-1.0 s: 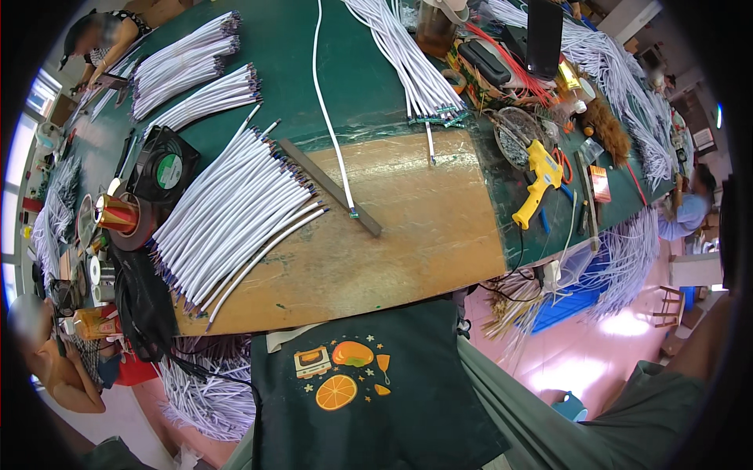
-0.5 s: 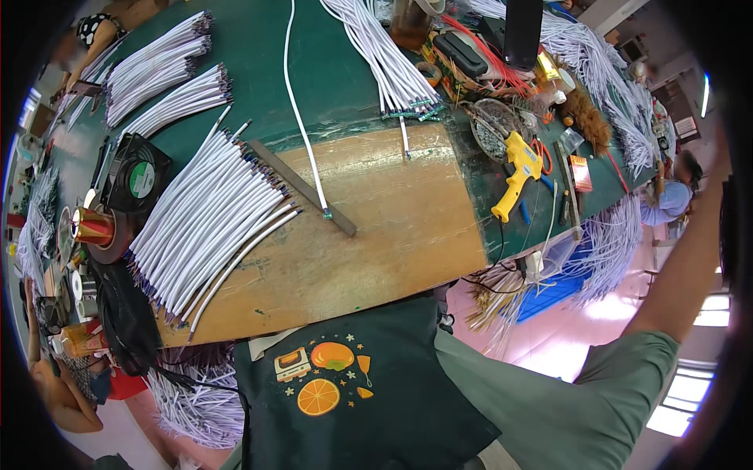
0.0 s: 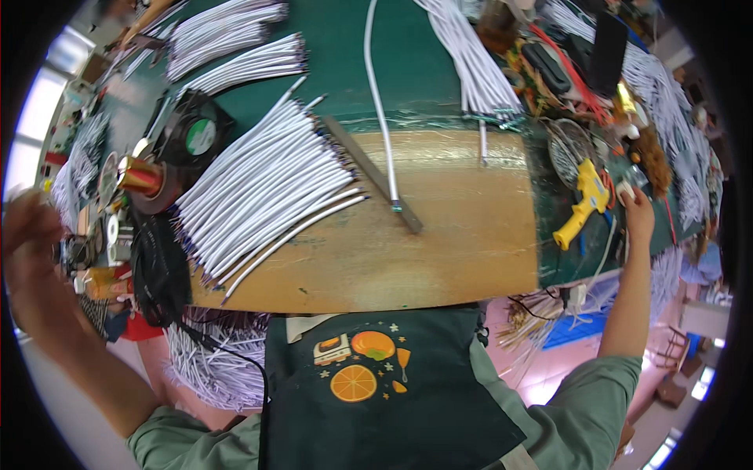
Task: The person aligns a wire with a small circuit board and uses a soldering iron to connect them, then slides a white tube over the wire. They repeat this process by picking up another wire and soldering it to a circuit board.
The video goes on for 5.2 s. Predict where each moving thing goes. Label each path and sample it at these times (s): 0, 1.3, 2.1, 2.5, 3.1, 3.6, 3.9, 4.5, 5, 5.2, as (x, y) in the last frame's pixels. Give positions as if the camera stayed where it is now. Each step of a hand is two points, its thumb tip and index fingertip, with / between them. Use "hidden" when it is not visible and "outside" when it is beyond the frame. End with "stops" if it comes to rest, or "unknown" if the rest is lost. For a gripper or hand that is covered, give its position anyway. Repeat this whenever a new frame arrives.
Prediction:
yellow soldering gun: (591, 194) (591, 194) (486, 203) (464, 202) (489, 224) (493, 239) (492, 250) (493, 233) (462, 198) (465, 199)
short white wire: (286, 237) (287, 240) (329, 288) (334, 293) (303, 247) (306, 243) (307, 242) (309, 237) (320, 236) (320, 236)
long white cable with small green circuit board: (378, 103) (378, 103) (378, 103) (378, 103) (378, 103) (378, 103) (378, 103) (378, 103) (392, 138) (393, 141)
left hand: (30, 229)/(25, 190) (342, 221)/(345, 208) (401, 267)/(396, 257) (409, 268)/(402, 264) (376, 227)/(375, 213) (380, 219)/(380, 206) (383, 220)/(381, 209) (389, 216)/(387, 210) (399, 227)/(400, 218) (399, 226)/(400, 217)
right hand: (624, 193)/(632, 188) (592, 213)/(585, 217) (453, 257)/(467, 227) (430, 258)/(439, 231) (457, 273)/(466, 243) (460, 291)/(470, 259) (466, 305)/(469, 272) (470, 293)/(469, 229) (449, 256)/(445, 199) (454, 256)/(446, 203)

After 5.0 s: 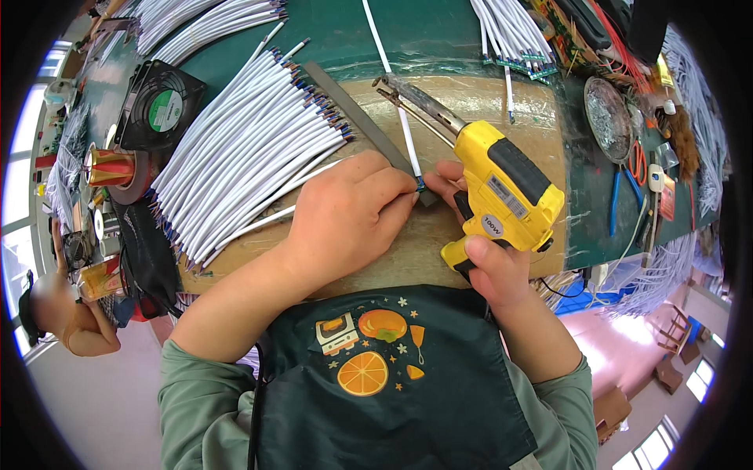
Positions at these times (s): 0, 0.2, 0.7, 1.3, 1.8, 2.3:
yellow soldering gun: (492, 174) (495, 176) (491, 178) (534, 238) (519, 279) (521, 276)
right hand: (469, 245)/(464, 167) (475, 246)/(466, 171) (473, 248)/(462, 179) (507, 307)/(497, 232) (490, 324)/(493, 289) (495, 320)/(492, 288)

